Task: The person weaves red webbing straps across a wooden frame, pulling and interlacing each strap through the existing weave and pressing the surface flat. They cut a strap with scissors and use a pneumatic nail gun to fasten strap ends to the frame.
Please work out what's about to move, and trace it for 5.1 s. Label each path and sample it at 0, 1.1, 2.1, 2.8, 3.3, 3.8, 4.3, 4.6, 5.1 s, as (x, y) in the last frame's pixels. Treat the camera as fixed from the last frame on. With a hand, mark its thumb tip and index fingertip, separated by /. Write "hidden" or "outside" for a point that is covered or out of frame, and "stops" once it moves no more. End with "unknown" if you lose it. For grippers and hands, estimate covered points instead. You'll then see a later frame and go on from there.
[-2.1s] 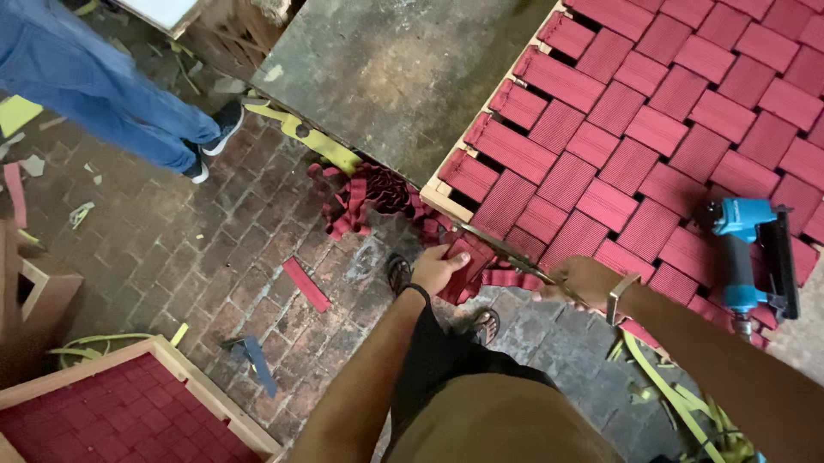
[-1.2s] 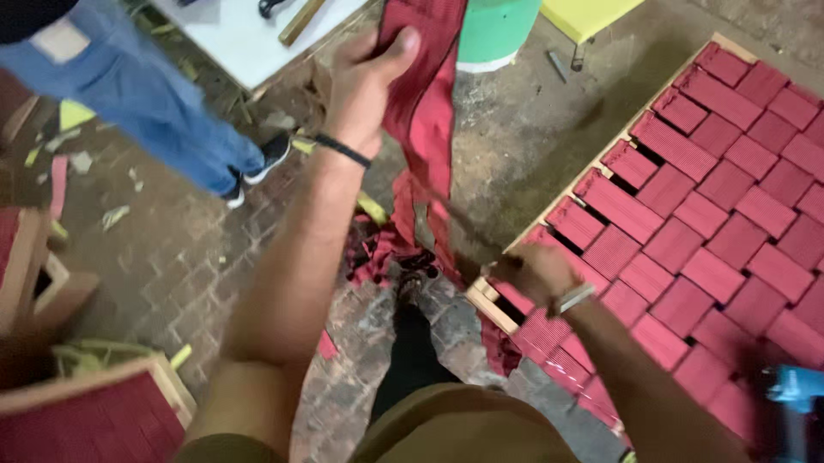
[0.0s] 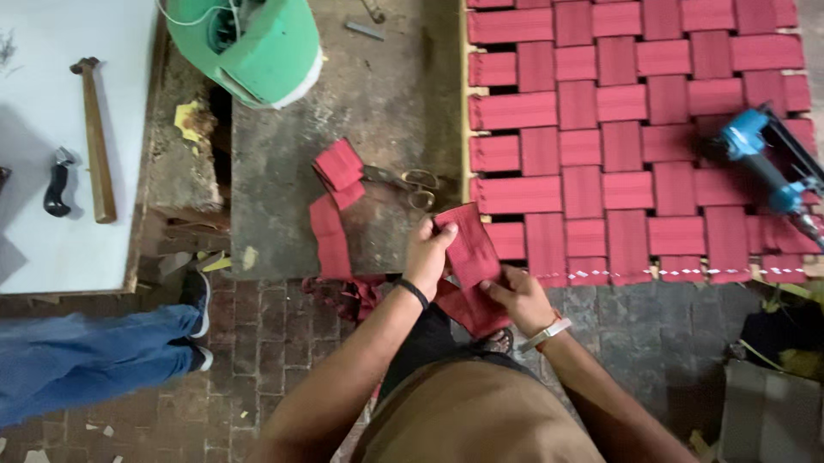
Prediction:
red webbing strap: (471, 268) (506, 311) (483, 311) (480, 307) (482, 310) (485, 302) (484, 212) (475, 234) (464, 231)
left hand: (453, 227)/(452, 217) (507, 240)/(498, 245) (509, 275)/(499, 273) (494, 273)/(491, 271) (500, 264)/(506, 254) (499, 245)/(490, 232) (508, 173)/(505, 160) (502, 171)/(501, 169) (494, 196)/(481, 186)
right hand: (485, 285)/(482, 280) (524, 295)/(519, 291) (503, 298)/(532, 292) (505, 294)/(533, 283) (503, 306)/(531, 300) (517, 321)/(536, 316) (464, 243)/(498, 199) (463, 231)/(493, 204) (456, 224)/(491, 205)

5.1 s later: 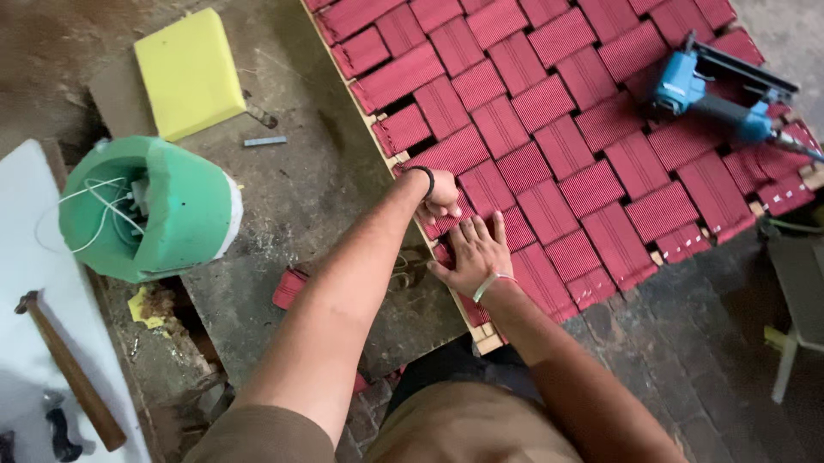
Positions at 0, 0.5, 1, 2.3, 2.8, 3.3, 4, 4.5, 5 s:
red webbing strap: (451, 244) (453, 242) (459, 247) (454, 244) (458, 253) (453, 252) (450, 250) (424, 167) (397, 101)
left hand: (458, 215)/(441, 213) (451, 219)/(436, 204) (442, 199)/(434, 201) (435, 189)/(431, 194) (431, 194)/(427, 200) (444, 208)/(439, 193) (435, 189)/(425, 196) (396, 119)/(403, 116) outside
right hand: (433, 268)/(458, 230) (455, 286)/(455, 241) (472, 270)/(469, 237) (450, 262)/(455, 226) (460, 234)/(472, 214) (460, 214)/(470, 191) (462, 219)/(478, 210) (493, 247)/(500, 239) (484, 244)/(488, 237)

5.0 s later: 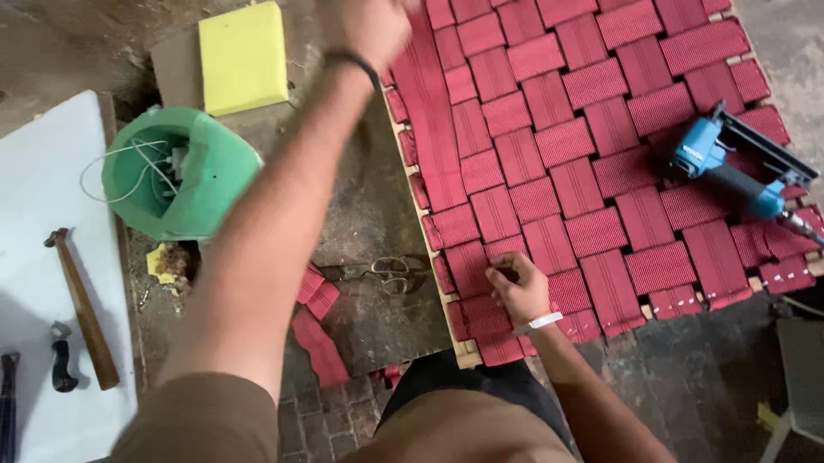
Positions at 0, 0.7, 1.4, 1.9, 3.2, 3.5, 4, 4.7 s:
red webbing strap: (430, 122) (457, 213) (456, 221) (453, 231) (465, 226) (464, 222) (460, 215) (425, 120)
left hand: (397, 2)/(410, 9) (450, 159)/(451, 157) (447, 131)/(442, 141) (458, 163)/(441, 160) (453, 169)/(449, 166) (449, 161)/(451, 143) (445, 140)/(445, 141) (417, 64)/(400, 60)
right hand: (489, 270)/(493, 264) (461, 213)/(480, 175) (446, 164)/(459, 158) (451, 193)/(454, 183) (462, 176)/(464, 171) (465, 174)/(472, 170) (455, 158)/(473, 154) (432, 153)/(436, 119)

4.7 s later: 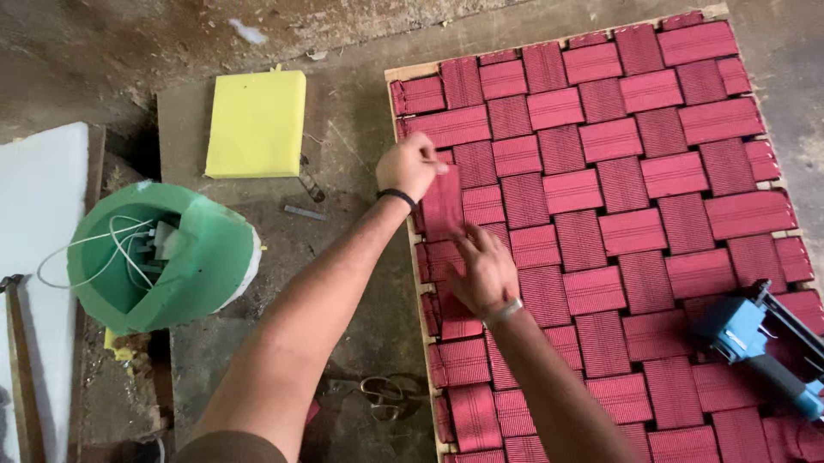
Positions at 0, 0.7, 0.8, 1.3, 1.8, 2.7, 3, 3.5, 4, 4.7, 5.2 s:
red webbing strap: (444, 225) (437, 253) (436, 241) (433, 235) (440, 218) (432, 134) (431, 129) (437, 130) (439, 119) (427, 128) (422, 137)
left hand: (444, 166)/(427, 160) (452, 151)/(442, 153) (455, 153)/(443, 150) (445, 168)/(440, 166) (441, 166)/(444, 155) (429, 62)/(418, 49) (433, 66)/(419, 59) (432, 89)/(428, 81) (439, 48)/(435, 38) (440, 95)/(435, 88) (444, 87)/(446, 88)
right hand: (447, 263)/(456, 228) (402, 222)/(438, 190) (402, 219)/(437, 200) (417, 202)/(433, 198) (451, 193)/(448, 183) (447, 201)/(447, 176) (448, 202)/(448, 177) (445, 205)/(448, 175) (443, 210)/(462, 165) (410, 151)/(433, 109) (400, 135)/(438, 125)

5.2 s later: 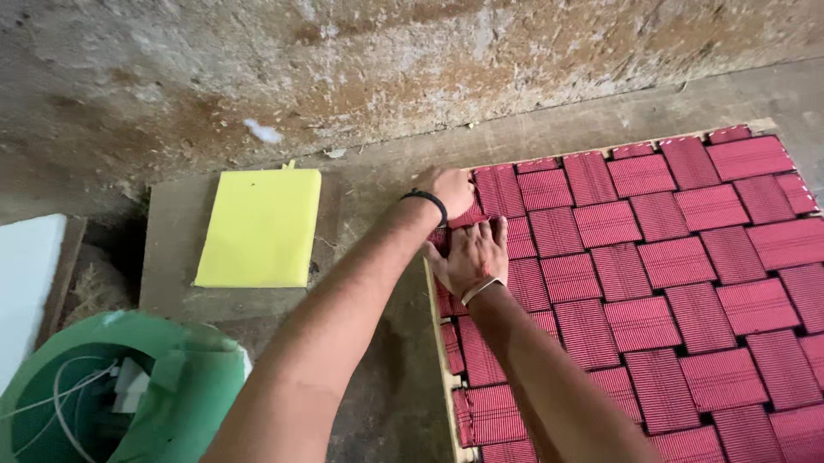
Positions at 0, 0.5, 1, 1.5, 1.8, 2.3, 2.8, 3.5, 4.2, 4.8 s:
red webbing strap: (444, 240) (441, 239) (444, 255) (453, 250) (464, 249) stops
left hand: (467, 189)/(467, 189) (462, 197)/(466, 185) (456, 206)/(452, 194) (445, 187)/(455, 178) (440, 193)/(447, 185) (448, 206)/(450, 199) (455, 205)/(456, 203) (450, 194)/(451, 167) (444, 180)/(443, 173) (452, 191)/(449, 181)
right hand: (423, 243)/(463, 230) (422, 227)/(454, 226) (421, 245)/(444, 217) (479, 209)/(481, 203) (467, 194)/(470, 184) (473, 205)/(474, 197) (466, 187)/(475, 186) (469, 187)/(468, 177) (468, 185)/(468, 174) (472, 192)/(467, 170)

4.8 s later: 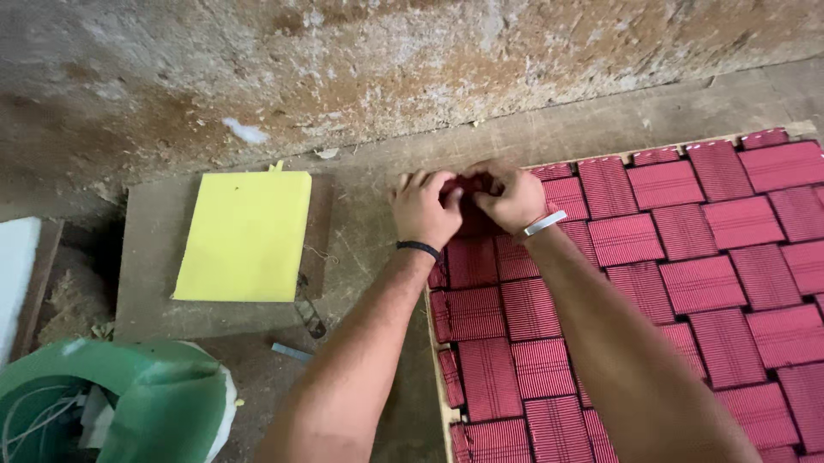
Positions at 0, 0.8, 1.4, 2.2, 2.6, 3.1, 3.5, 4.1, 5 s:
red webbing strap: (471, 257) (481, 283) (473, 288) (472, 289) (470, 285) (466, 284) (465, 286) (461, 291) (461, 291)
blue pneumatic nail gun: hidden outside outside (575, 354) (469, 222) (455, 221) (433, 222) (407, 231) (732, 399)
left hand: (454, 192)/(451, 182) (447, 195)/(443, 195) (433, 207)/(431, 206) (449, 201)/(447, 190) (444, 206)/(451, 202) (433, 202)/(432, 188) (421, 198)/(425, 188) (409, 199)/(407, 191) (446, 266)/(431, 231)
right hand: (476, 194)/(471, 170) (542, 364)/(575, 307) outside (543, 355)/(581, 349) (487, 220)/(500, 235) (483, 221)/(494, 235) (465, 226)/(479, 239) (445, 233)/(463, 249) (661, 380)/(707, 335)

